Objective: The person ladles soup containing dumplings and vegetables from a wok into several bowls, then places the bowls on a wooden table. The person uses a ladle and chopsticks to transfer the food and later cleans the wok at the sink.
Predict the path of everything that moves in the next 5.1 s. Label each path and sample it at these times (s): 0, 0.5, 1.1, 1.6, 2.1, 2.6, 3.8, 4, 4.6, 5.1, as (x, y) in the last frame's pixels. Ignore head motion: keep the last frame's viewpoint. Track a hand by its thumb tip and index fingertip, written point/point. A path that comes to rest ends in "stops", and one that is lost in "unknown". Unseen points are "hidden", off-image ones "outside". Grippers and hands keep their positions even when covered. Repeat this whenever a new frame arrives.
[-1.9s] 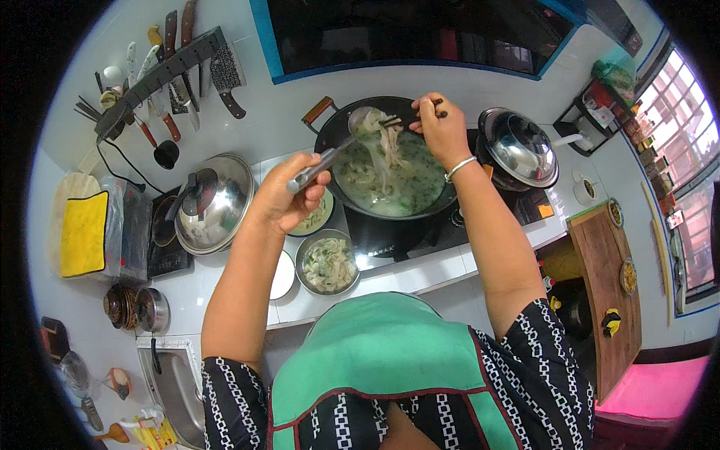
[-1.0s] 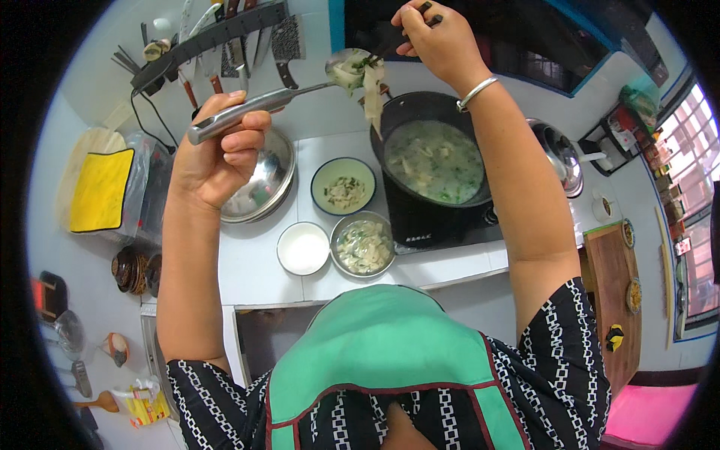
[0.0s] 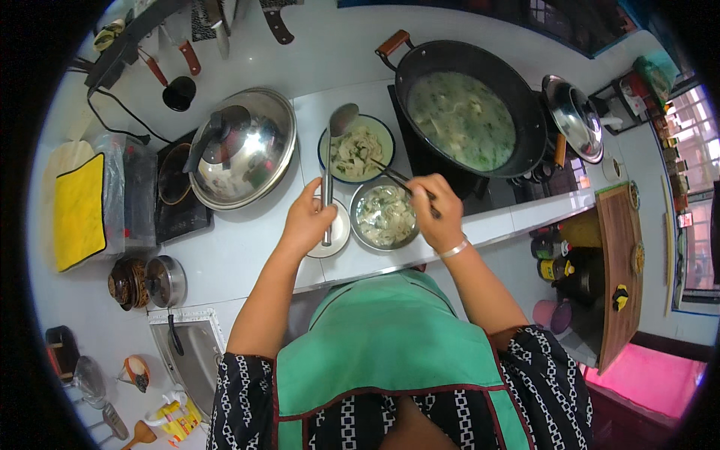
long steel ladle: (330, 163) (349, 201) (546, 163) (507, 121) (476, 122) (488, 121) (483, 172) (461, 186) (509, 115) (491, 133)
pair of dark chopsticks: (403, 183) (424, 236) stops
green bowl with blue rim: (357, 150) (357, 150) (357, 150) (357, 150) (360, 151) (350, 141) (366, 172) (363, 172) (366, 169) (376, 177)
left hand: (331, 209)/(318, 182) (342, 251)/(353, 239) (555, 245)/(554, 233) (359, 143)/(366, 142) (327, 163)/(330, 165) (322, 156)/(331, 155) (326, 179)/(346, 172) (318, 177)/(339, 169) (315, 172)/(342, 164) (328, 179)/(351, 172)
right hand: (419, 188)/(415, 186) (423, 256)/(414, 254) (517, 250)/(553, 209) (522, 174)/(523, 160) (513, 136)/(505, 132) (536, 140)/(528, 134) (562, 206)/(548, 193) (510, 258)/(503, 246) (529, 150)/(528, 138) (531, 142)/(522, 136)

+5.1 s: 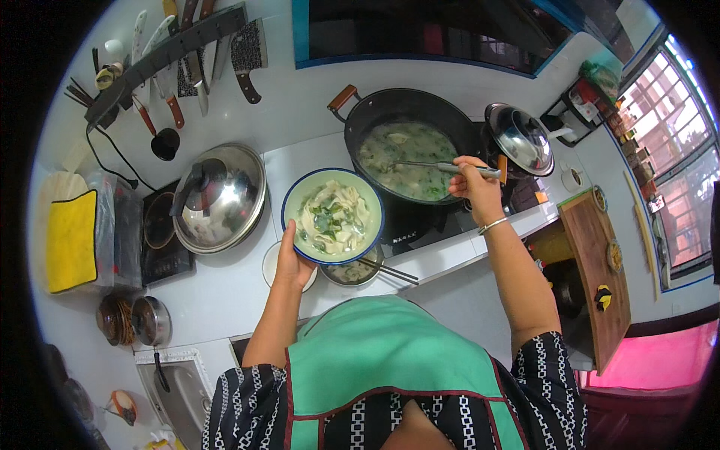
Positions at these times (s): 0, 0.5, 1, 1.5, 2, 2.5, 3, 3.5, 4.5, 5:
long steel ladle: (428, 164) (444, 150) (420, 198) (444, 139) (439, 151) (452, 150) (425, 198) (445, 139) (454, 156) (442, 186)
right hand: (464, 164)/(456, 162) (500, 149)/(488, 147) (476, 233)/(468, 222) (471, 174)/(468, 163) (473, 152)/(466, 149) (509, 148)/(497, 146) (478, 232)/(472, 222) (480, 172)/(475, 162) (503, 155)/(492, 154) (513, 191)/(501, 185)

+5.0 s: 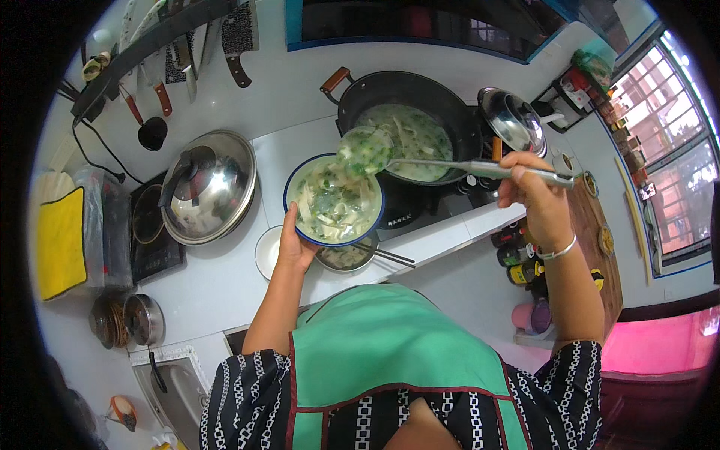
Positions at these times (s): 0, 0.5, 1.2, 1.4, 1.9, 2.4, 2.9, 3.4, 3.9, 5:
long steel ladle: (444, 164) (432, 165) (439, 135) (429, 137) (450, 137) (440, 187) (446, 165) (425, 138) (465, 132) (428, 152)
right hand: (516, 170)/(504, 164) (498, 217)/(492, 203) (452, 137)/(446, 134) (466, 135)/(459, 133) (514, 138)/(503, 135) (503, 212)/(491, 206) (525, 193)/(512, 185) (435, 154)/(433, 145) (527, 139)/(517, 135) (447, 181)/(448, 172)

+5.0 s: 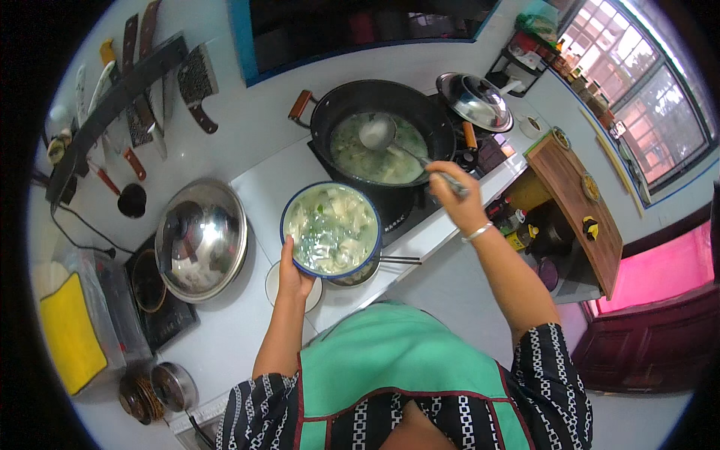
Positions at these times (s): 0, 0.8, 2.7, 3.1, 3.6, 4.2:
green bowl with blue rim: (331, 229) (460, 255) (613, 245) stops
left hand: (289, 236)/(308, 228) (428, 251)/(434, 245) (589, 233)/(586, 242) (567, 272)/(567, 278) (556, 277)/(553, 279) (543, 275)/(535, 271)
right hand: (435, 178)/(433, 170) (498, 269)/(483, 262) (595, 269)/(594, 266) (586, 272)/(584, 268) (568, 286)/(567, 283) (556, 264)/(552, 258)

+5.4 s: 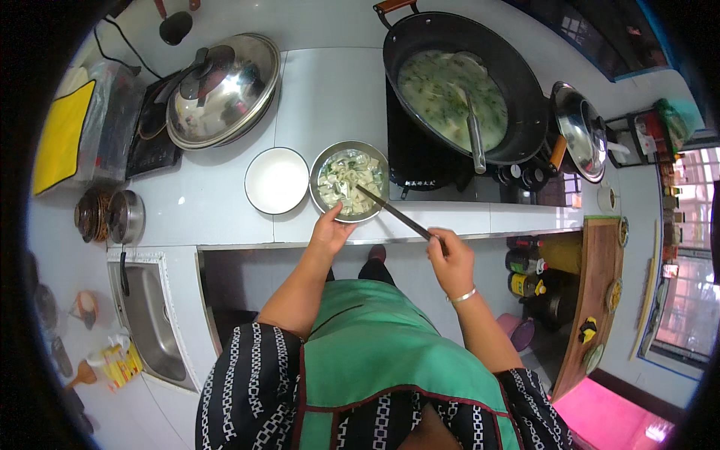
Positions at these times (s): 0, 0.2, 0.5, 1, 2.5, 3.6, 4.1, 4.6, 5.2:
long steel ladle: (470, 115) (470, 115) (470, 115) (470, 115) (523, 98) (537, 113) (520, 142) (540, 111) (559, 109)
pair of dark chopsticks: (399, 216) (387, 241) (357, 238) (330, 256) (289, 196) (299, 169) (301, 173) (303, 177) (305, 179)
stainless steel bowl: (350, 181) (350, 187) (350, 192) (337, 206) (340, 131) (355, 98) (363, 98) (359, 105) (361, 109)
left hand: (339, 204)/(345, 199) (338, 209)/(346, 206) (337, 211)/(345, 207) (319, 221)/(328, 215) (281, 120)/(319, 121) (285, 88)/(325, 89) (288, 91)/(329, 90) (288, 98)/(325, 97) (293, 100)/(331, 100)
right hand: (430, 241)/(430, 233) (412, 273)/(413, 265) (358, 282)/(363, 262) (424, 244)/(435, 227) (601, 122)/(580, 116) (621, 187)/(600, 171) (552, 162)/(546, 157) (603, 139)/(585, 132) (572, 149)/(573, 139)

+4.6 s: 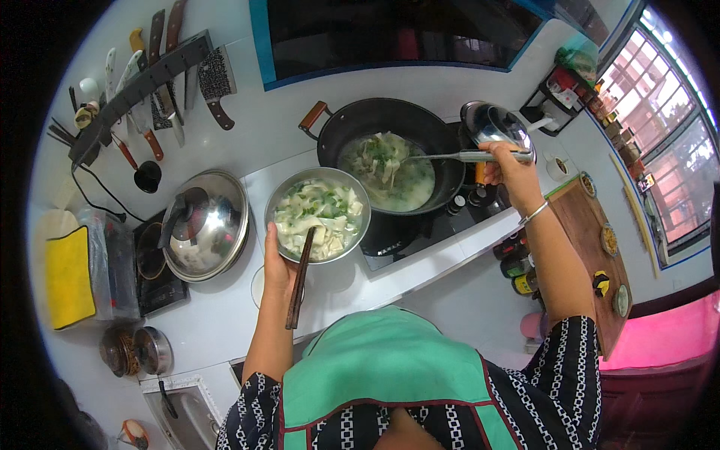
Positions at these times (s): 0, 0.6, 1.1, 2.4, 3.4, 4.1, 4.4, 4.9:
long steel ladle: (441, 156) (452, 147) (455, 189) (434, 181) (434, 183) (440, 168) (422, 189) (455, 160)
pair of dark chopsticks: (300, 278) (302, 279) (302, 280) (310, 274) (305, 276) (316, 271) stops
left hand: (268, 224)/(292, 214) (272, 225)/(298, 214) (272, 225)/(298, 214) (280, 217)/(306, 208) (278, 219)/(302, 210) (285, 215)/(311, 206) stops
right hand: (495, 147)/(482, 149) (475, 170)/(472, 162) (495, 178)/(485, 181) (526, 220)/(511, 203) (488, 176)/(475, 178) (526, 158)/(506, 159) (502, 251)/(495, 234) (474, 182)/(474, 175)

